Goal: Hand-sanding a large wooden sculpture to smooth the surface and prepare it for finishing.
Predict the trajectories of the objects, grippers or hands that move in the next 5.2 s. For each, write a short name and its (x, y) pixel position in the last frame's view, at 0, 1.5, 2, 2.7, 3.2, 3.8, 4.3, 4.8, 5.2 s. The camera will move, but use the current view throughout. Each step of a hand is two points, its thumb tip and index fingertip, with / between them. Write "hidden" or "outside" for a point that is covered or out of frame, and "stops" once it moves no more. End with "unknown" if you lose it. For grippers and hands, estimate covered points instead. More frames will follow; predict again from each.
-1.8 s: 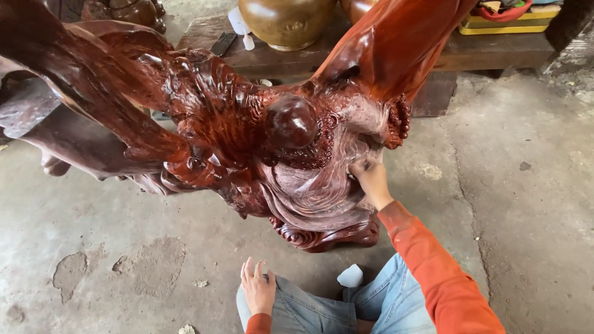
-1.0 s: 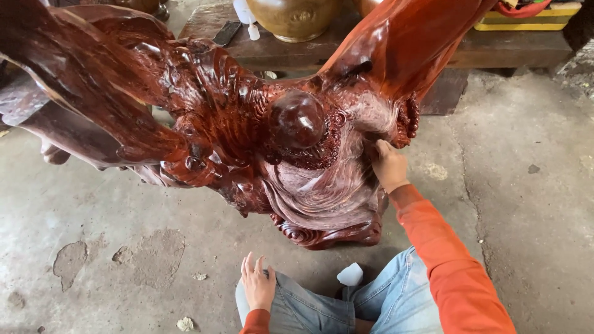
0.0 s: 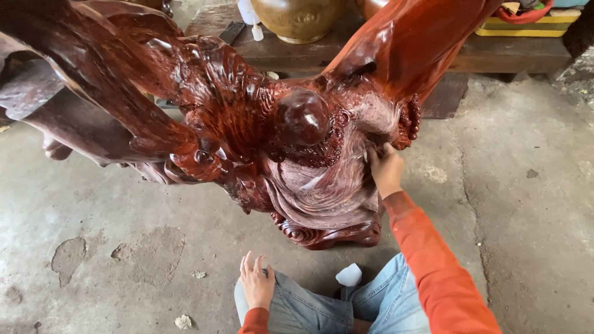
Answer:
small folded piece of sandpaper: hidden hidden hidden hidden hidden (381, 165) (376, 156) (365, 157) (368, 157)
right hand: (372, 150)/(377, 152) (363, 176)/(359, 166) (354, 196)/(354, 185) (367, 188)/(361, 177) (368, 171)/(369, 164) (384, 164)/(385, 163) (377, 167)/(377, 150) (375, 167)/(367, 146) (386, 165)/(369, 145)

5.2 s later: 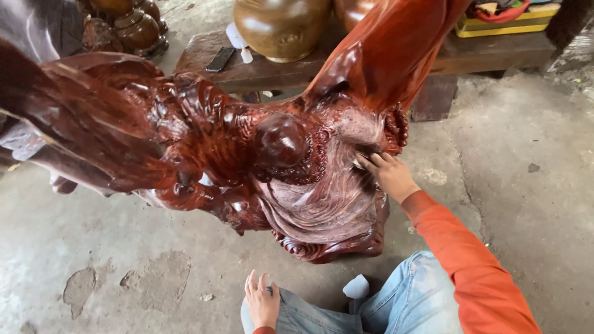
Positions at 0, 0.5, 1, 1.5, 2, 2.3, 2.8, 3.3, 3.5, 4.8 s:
small folded piece of sandpaper: (357, 162) (358, 160) (352, 166) (345, 174) hidden hidden hidden hidden hidden (315, 189)
right hand: (377, 168)/(357, 150) (375, 168)/(359, 151) (368, 169)/(354, 161) (356, 182)/(344, 170) (345, 186)/(337, 178) (346, 181)/(334, 169) (334, 186)/(328, 179) (349, 179)/(333, 165) (337, 184)/(331, 178) (327, 196)/(318, 177)

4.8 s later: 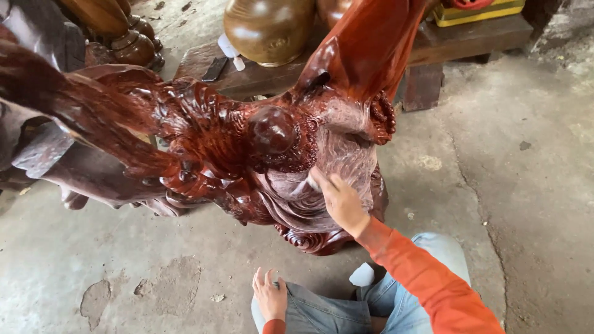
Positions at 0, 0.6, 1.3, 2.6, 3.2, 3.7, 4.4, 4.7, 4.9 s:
small folded piece of sandpaper: (313, 180) (314, 183) (317, 165) (317, 180) (295, 214) (338, 246) (361, 261) stops
left hand: (281, 279)/(274, 269) (282, 280)/(275, 269) (280, 280)/(272, 269) (280, 278)/(272, 268) (281, 278)/(274, 268) (284, 277)/(280, 264) (353, 236)/(338, 207) (319, 237)/(319, 214) (314, 242)/(288, 224)
right hand: (324, 186)/(315, 168) (328, 188)/(315, 173) (327, 169)/(317, 152) (327, 183)/(318, 165) (307, 220)/(295, 205) (343, 252)/(333, 242) (357, 266)/(357, 258) (362, 265)/(356, 252) (357, 269)/(352, 255)

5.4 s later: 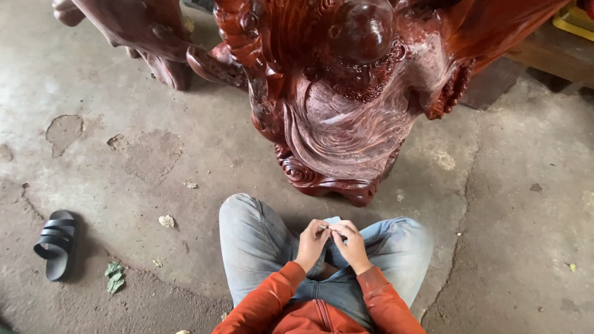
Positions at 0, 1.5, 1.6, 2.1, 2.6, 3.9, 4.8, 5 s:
small folded piece of sandpaper: (329, 227) (302, 161) (306, 165) (311, 172) (315, 177) (291, 137) (288, 160) (274, 134)
left hand: (328, 230)/(328, 225) (296, 155)/(292, 162) (299, 159)/(297, 166) (304, 166)/(303, 172) (309, 169)/(305, 178) (293, 134)/(294, 133) (284, 150)/(282, 152) (283, 129)/(275, 143)

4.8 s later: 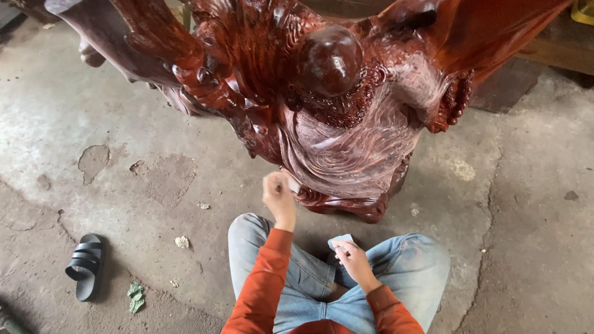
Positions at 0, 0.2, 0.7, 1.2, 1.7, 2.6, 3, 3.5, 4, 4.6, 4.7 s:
small folded piece of sandpaper: (291, 184) (276, 158) (279, 147) (280, 167) (279, 153) (284, 175) (280, 171) (276, 161) (341, 205) (294, 185) (296, 188)
left hand: (287, 173)/(285, 175) (285, 152)/(277, 167) (283, 140)/(276, 140) (285, 158)/(282, 173) (288, 145)/(286, 147) (291, 171)/(289, 176) (286, 165)/(286, 169) (282, 153)/(275, 170) (340, 200)/(338, 204) (297, 174)/(301, 181) (303, 179)/(304, 182)

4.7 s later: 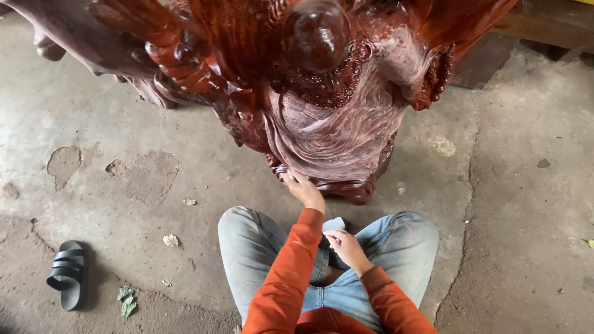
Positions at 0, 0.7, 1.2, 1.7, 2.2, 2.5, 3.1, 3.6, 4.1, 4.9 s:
small folded piece of sandpaper: (286, 175) (338, 212) (373, 176) (349, 188) (361, 178) (366, 178) (325, 181) (311, 183) (330, 183) (376, 183)
left hand: (292, 166)/(294, 169) (338, 217)/(339, 218) (269, 200)/(266, 194) stops
right hand: (329, 238)/(324, 235) (344, 214)/(342, 212) (378, 171)/(370, 180) (357, 181)/(353, 179) (374, 173)/(362, 175) (378, 172)/(367, 179) (328, 177)/(331, 172) (315, 177)/(308, 181) (338, 177)/(330, 181) (377, 177)/(382, 180)

